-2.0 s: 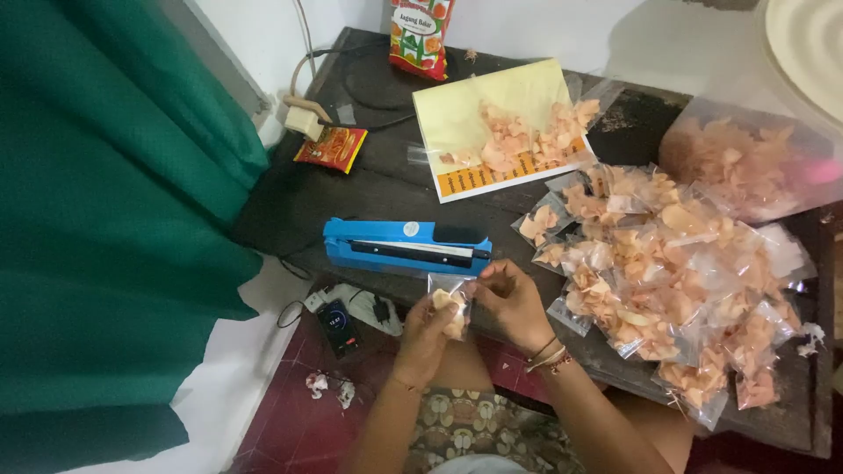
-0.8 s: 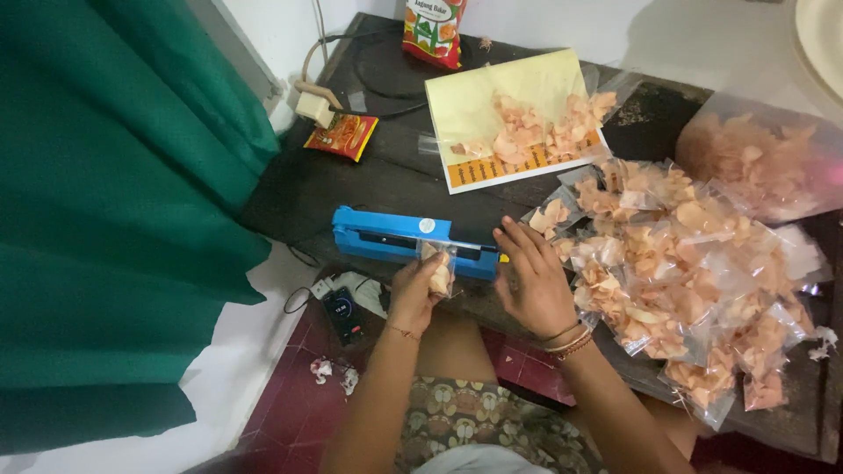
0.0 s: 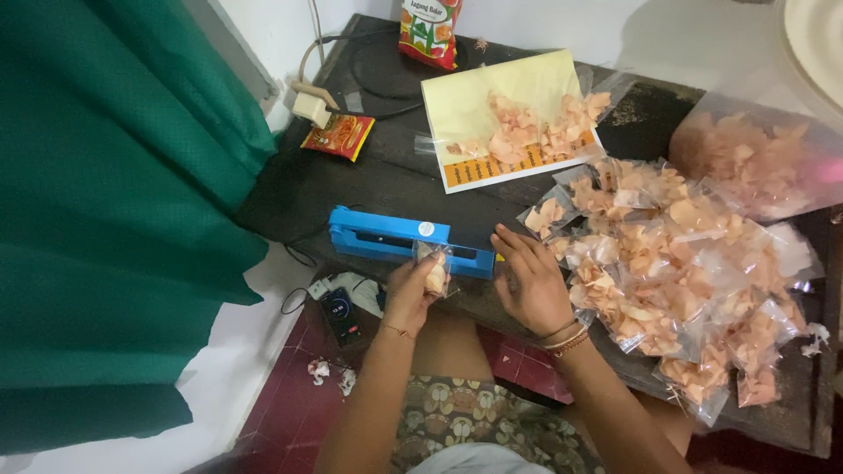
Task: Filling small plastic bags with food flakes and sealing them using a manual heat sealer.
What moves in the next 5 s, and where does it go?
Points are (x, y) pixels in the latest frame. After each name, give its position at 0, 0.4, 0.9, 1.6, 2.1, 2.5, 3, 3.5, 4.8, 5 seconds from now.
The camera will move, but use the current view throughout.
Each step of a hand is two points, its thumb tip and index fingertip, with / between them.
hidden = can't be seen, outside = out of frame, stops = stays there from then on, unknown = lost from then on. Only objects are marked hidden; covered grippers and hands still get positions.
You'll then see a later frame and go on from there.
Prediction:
right hand: (504, 271)/(491, 234) (505, 274)/(491, 238) (503, 254)/(490, 237) (500, 243)/(492, 245) (500, 239)/(493, 245) (496, 239)/(495, 246) (498, 239)/(492, 244) (509, 245)/(485, 224) (511, 300)/(505, 277) (512, 302)/(506, 279)

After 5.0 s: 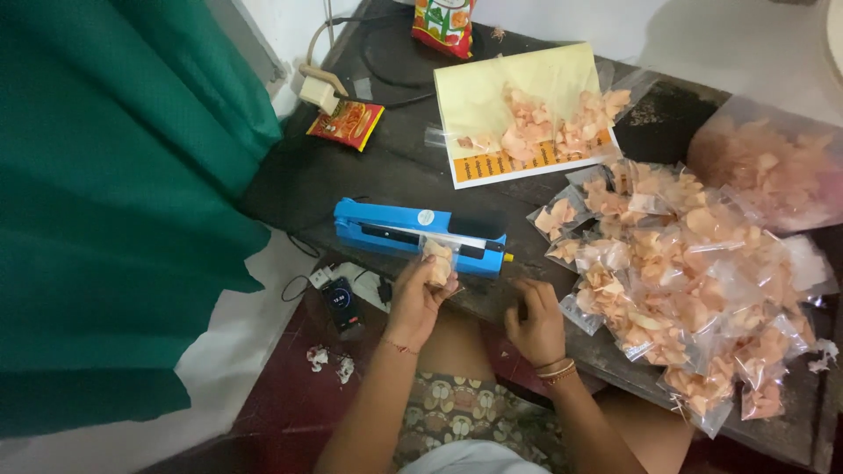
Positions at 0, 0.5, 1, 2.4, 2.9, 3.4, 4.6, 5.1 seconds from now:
small clear bag of flakes: (439, 262) (436, 261) (453, 280) hidden hidden hidden hidden hidden
small clear bag of flakes: (610, 104) (610, 104) (610, 104) (610, 104) (610, 104) (623, 92) (550, 347) (549, 342)
left hand: (431, 256)/(435, 250) (429, 256)/(433, 258) (450, 282)/(448, 268) (494, 353)/(499, 313) (481, 352)/(489, 330) (474, 322)/(492, 324) (536, 333)/(544, 327) (534, 326)/(541, 316)
right hand: (518, 308)/(513, 285) (515, 309)/(513, 287) (517, 301)/(513, 285) (695, 223)/(729, 189) (643, 108)/(649, 113) (645, 81)/(642, 95) (566, 346)/(567, 337) (570, 336)/(574, 317)

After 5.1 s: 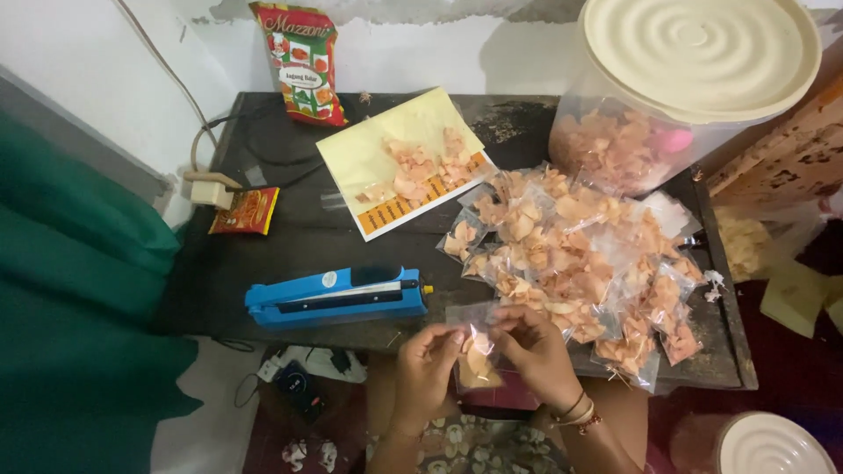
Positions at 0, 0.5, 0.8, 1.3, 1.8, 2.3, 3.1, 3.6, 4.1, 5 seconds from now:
small clear bag of flakes: (476, 350) (467, 351) (470, 355) (466, 341) (462, 335) (454, 327) (431, 348) (402, 345) (357, 324) (355, 323)
left hand: (459, 341)/(464, 329) (453, 344)/(446, 320) (450, 347)/(445, 342) (450, 350)/(453, 335) (444, 351)/(446, 329) (436, 346)/(438, 331) (411, 344)/(400, 317) (388, 343)/(389, 331) (344, 310)/(347, 311) (339, 304)/(336, 301)
right hand: (496, 338)/(494, 320) (500, 345)/(502, 335) (496, 338)/(495, 325) (495, 346)/(490, 329) (490, 349)/(485, 327) (486, 342)/(478, 328) (451, 325)/(453, 302) (417, 323)/(421, 308) (423, 298)/(422, 270) (418, 303)/(395, 277)

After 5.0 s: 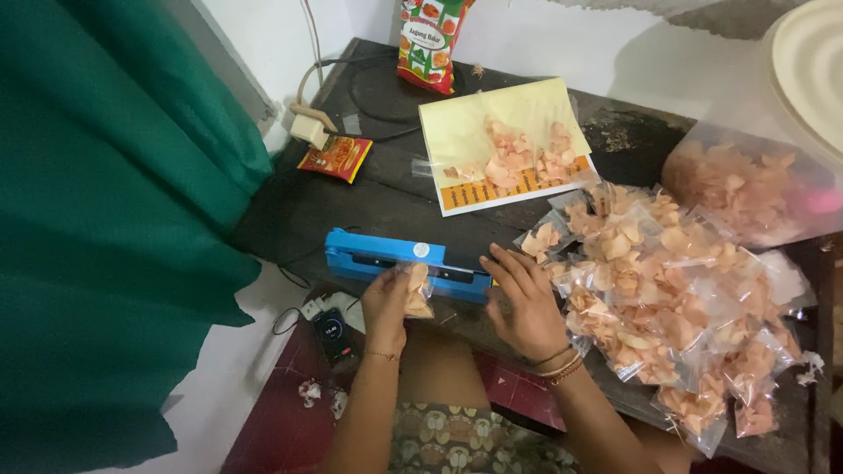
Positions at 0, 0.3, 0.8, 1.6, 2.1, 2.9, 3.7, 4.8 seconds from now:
small clear bag of flakes: (416, 291) (416, 292) (414, 291) (414, 291) (414, 291) (417, 288) (411, 288) (486, 331)
left hand: (408, 268)/(404, 265) (413, 276)/(396, 270) (347, 307)/(367, 297) (364, 311)/(350, 305) (390, 317)/(379, 298) (411, 287)/(409, 284) (398, 297)/(410, 287) (472, 352)/(474, 324)
right hand: (491, 290)/(478, 258) (496, 292)/(479, 262) (496, 294)/(480, 265) (494, 292)/(480, 263) (496, 289)/(482, 269) (501, 292)/(479, 256) (548, 325)/(547, 296) (510, 325)/(510, 320)

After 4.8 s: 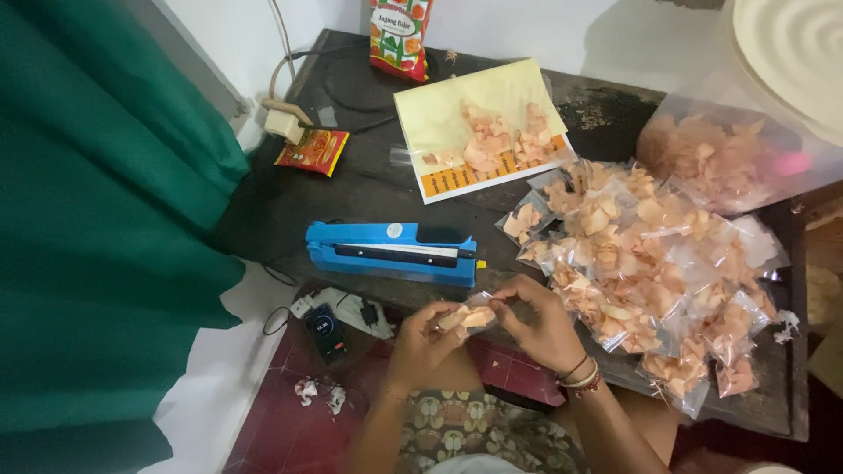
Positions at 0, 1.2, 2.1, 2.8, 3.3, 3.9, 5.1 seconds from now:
small clear bag of flakes: (472, 316) (588, 267) hidden hidden hidden hidden hidden
small clear bag of flakes: (533, 145) (533, 145) (533, 145) (529, 148) (532, 232) (503, 314) (481, 296)
left hand: (460, 337)/(460, 310) (481, 349)/(471, 297) (398, 318)/(410, 317) (409, 334)/(407, 316) (477, 328)/(472, 303) (487, 322)/(472, 309) (461, 317)/(460, 300)
right hand: (494, 307)/(494, 302) (620, 277)/(619, 254) (552, 138)/(561, 129) (533, 128)/(535, 130) (547, 231)/(546, 225) (521, 313)/(529, 310) (514, 318)/(508, 297)

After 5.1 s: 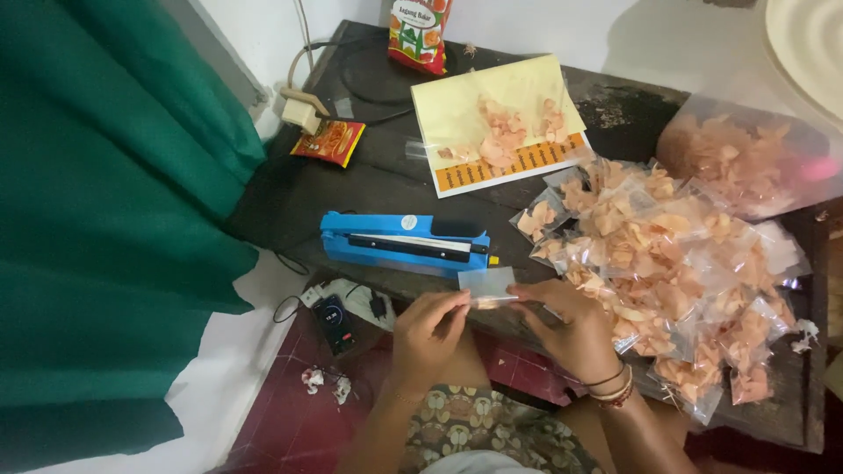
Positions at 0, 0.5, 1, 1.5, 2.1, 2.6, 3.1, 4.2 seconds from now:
small clear bag of flakes: (487, 290) (477, 317) (450, 310) (414, 274) stops
left hand: (466, 310)/(466, 293) (455, 302)/(455, 287) (441, 302)/(443, 301) (406, 257)/(406, 261) (403, 249)/(401, 250) (404, 247)/(403, 252) (401, 252)/(397, 253) (426, 286)/(376, 285)
right hand: (520, 313)/(514, 292) (503, 306)/(496, 293) (469, 299)/(473, 282) (493, 254)/(502, 230) (479, 262)/(466, 227) (488, 270)/(470, 234) (494, 279)/(474, 238) (490, 269)/(475, 243)

